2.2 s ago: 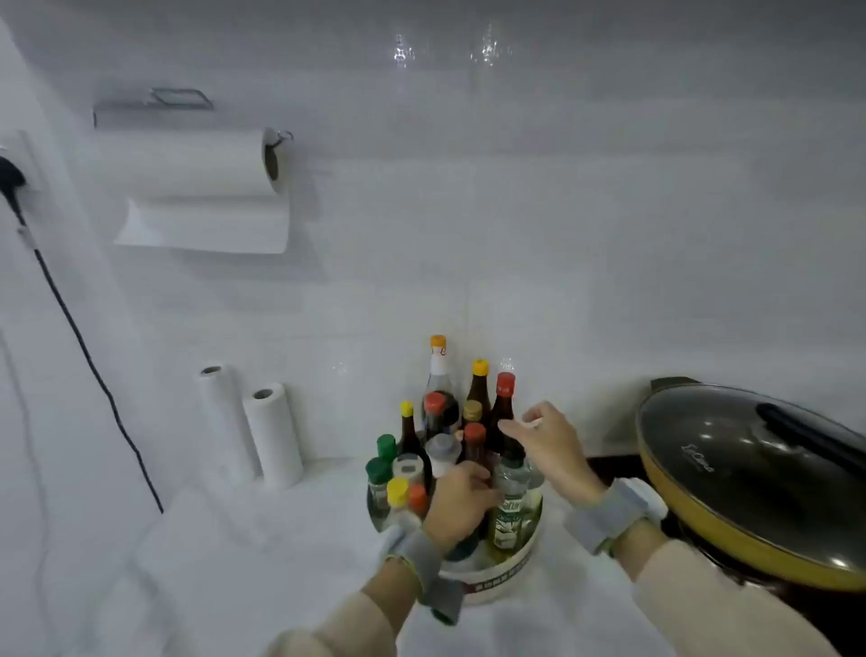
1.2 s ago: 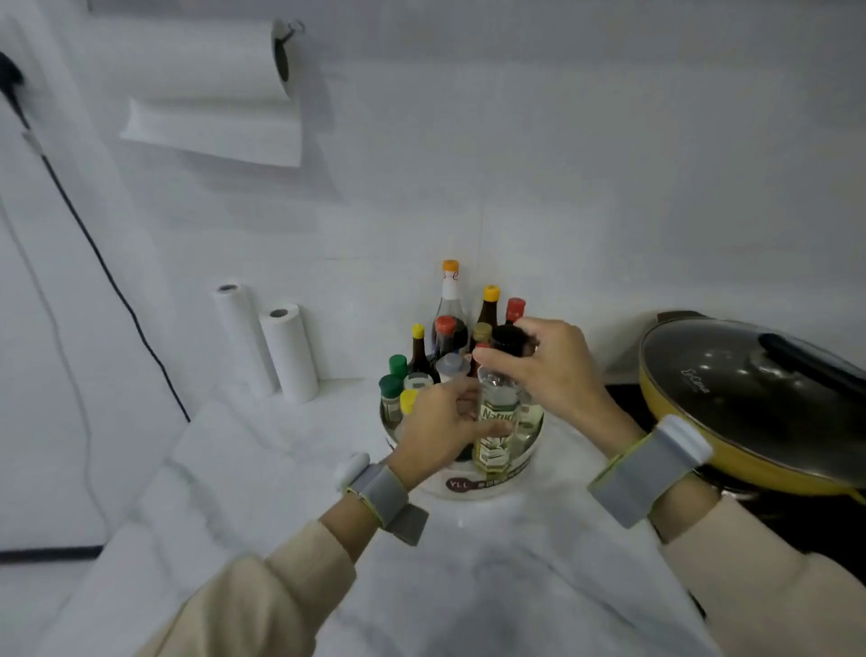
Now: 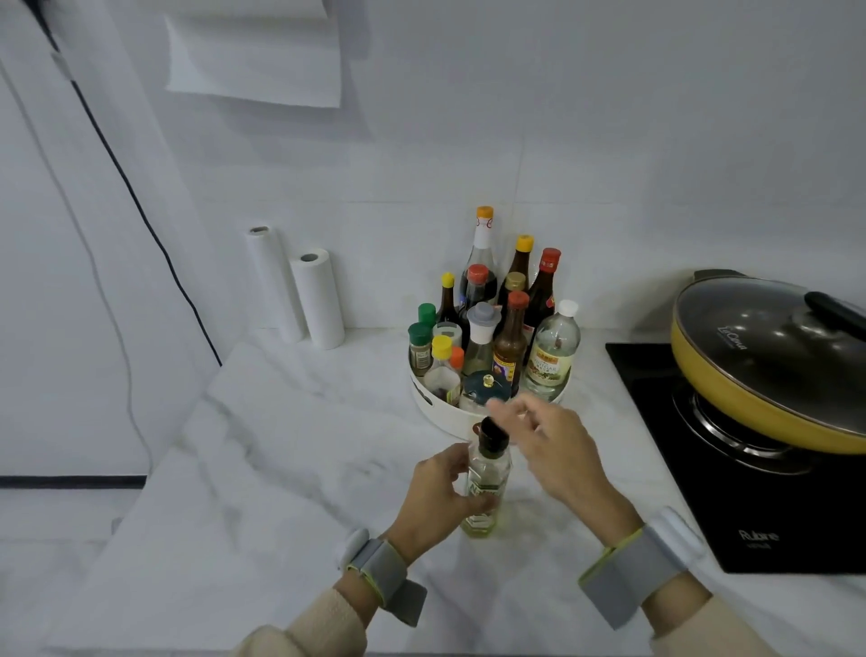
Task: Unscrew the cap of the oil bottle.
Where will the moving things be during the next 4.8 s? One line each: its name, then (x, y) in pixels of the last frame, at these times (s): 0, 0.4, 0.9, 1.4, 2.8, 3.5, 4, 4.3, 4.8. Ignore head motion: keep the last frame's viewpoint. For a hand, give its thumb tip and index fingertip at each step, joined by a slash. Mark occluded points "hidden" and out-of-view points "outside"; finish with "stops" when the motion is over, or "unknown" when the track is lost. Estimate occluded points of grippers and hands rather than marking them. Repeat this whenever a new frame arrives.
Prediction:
left hand: (501, 497)/(488, 452) (522, 479)/(504, 438) (510, 495)/(510, 466) (508, 493)/(506, 465) (509, 494)/(511, 457) (504, 494)/(500, 466) (505, 492)/(490, 472) (508, 493)/(504, 463) (501, 505)/(489, 470)
right hand: (488, 403)/(498, 420) (460, 406)/(500, 423) (467, 426)/(503, 445) (487, 447)/(493, 434) (466, 457)/(496, 457) (475, 464)/(466, 402) (495, 454)/(455, 425) (459, 437)/(473, 408) (457, 448)/(473, 400)

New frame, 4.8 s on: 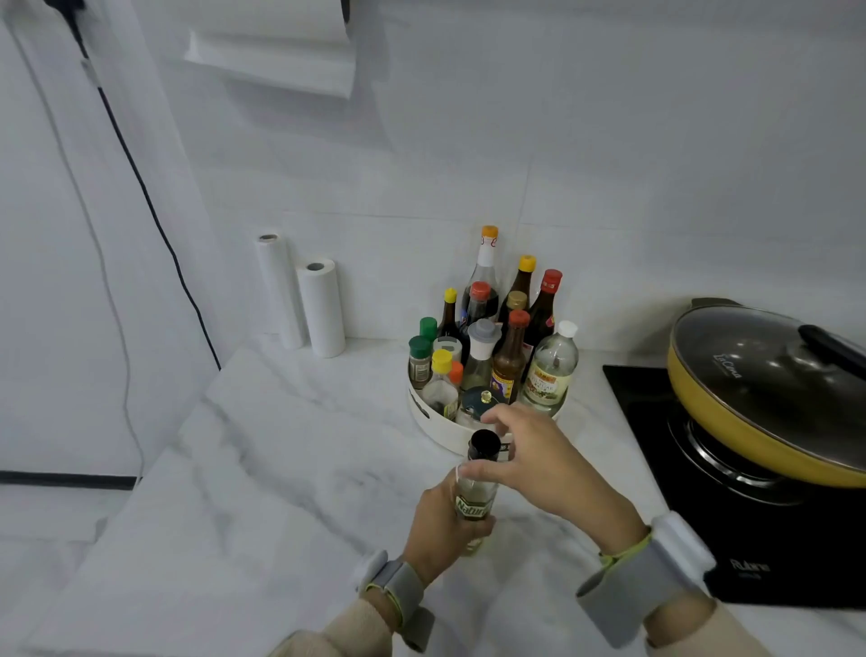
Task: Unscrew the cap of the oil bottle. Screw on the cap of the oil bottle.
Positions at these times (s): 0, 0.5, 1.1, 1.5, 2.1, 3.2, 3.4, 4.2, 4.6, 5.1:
clear glass oil bottle with green label: (474, 503) (473, 505) (472, 506) (471, 504) (471, 492) stops
black oil bottle cap: (484, 444) (482, 448) (481, 445) (481, 445) (480, 432) (480, 430) (480, 431) (483, 424) (483, 423) (515, 344)
left hand: (494, 523)/(484, 487) (503, 519)/(479, 481) (498, 520)/(477, 481) (499, 516)/(478, 478) (493, 507)/(482, 469) (509, 480)/(493, 450) (516, 474)/(495, 439) (500, 482)/(491, 445) (499, 482)/(494, 448) (506, 486)/(498, 442)
right hand: (454, 463)/(472, 416) (461, 475)/(463, 405) (454, 462)/(476, 413) (465, 468)/(471, 410) (449, 446)/(470, 416) (435, 437)/(492, 411) (455, 429)/(481, 418) (448, 432)/(484, 432) (449, 429)/(481, 430) (467, 350)/(506, 358)

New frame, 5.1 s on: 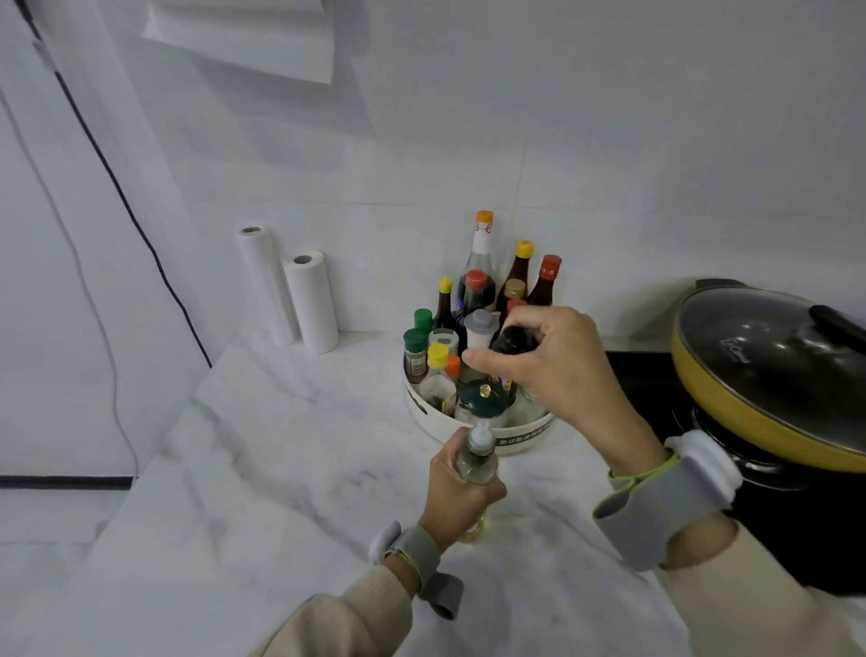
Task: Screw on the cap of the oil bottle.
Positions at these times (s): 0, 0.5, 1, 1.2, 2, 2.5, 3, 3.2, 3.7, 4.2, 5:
black oil bottle cap: (514, 341) (567, 429) (564, 462) (552, 461) (489, 422) (482, 432) (481, 433) (481, 430) (479, 436) (482, 436) (483, 424)
left hand: (508, 486)/(499, 441) (499, 466)/(469, 395) (487, 477)/(484, 434) (498, 487)/(478, 415) (508, 477)/(504, 454) (510, 478)/(507, 451) (508, 478)/(508, 450) (508, 478)/(507, 450) (509, 472)/(504, 438) (505, 469)/(501, 438) (522, 453)/(498, 420)
right hand: (463, 350)/(505, 357) (523, 439)/(535, 417) (540, 458)/(535, 450) (542, 450)/(536, 436) (493, 437)/(467, 409) (488, 447)/(455, 421) (472, 453)/(467, 429) (473, 450)/(479, 433) (473, 431)/(503, 419) (475, 447)/(477, 431) (460, 415)/(491, 437)

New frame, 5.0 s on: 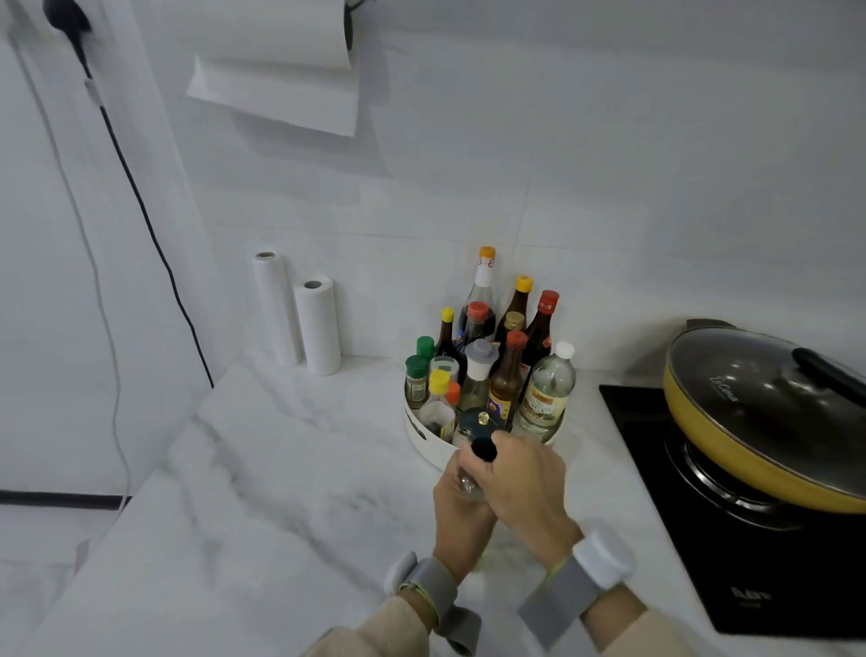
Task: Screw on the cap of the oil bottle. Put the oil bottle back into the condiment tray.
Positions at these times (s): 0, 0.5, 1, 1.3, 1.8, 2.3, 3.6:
clear glass oil bottle with green label: (471, 507) (473, 516) (474, 522) (473, 522) (472, 525) (470, 523) (549, 393)
black oil bottle cap: (483, 448) (483, 453) (490, 459) (484, 459) (487, 462) (475, 463) (559, 342)
left hand: (519, 479)/(497, 446) (500, 506)/(498, 463) (500, 517)/(503, 477) (499, 522)/(500, 491) (502, 523)/(499, 489) (499, 526)/(493, 494) (550, 408)/(538, 384)
right hand: (461, 440)/(490, 462) (463, 468)/(492, 454) (460, 470)/(508, 472) (464, 468)/(505, 468) (451, 470)/(493, 480) (459, 463)/(487, 477) (542, 345)/(555, 339)

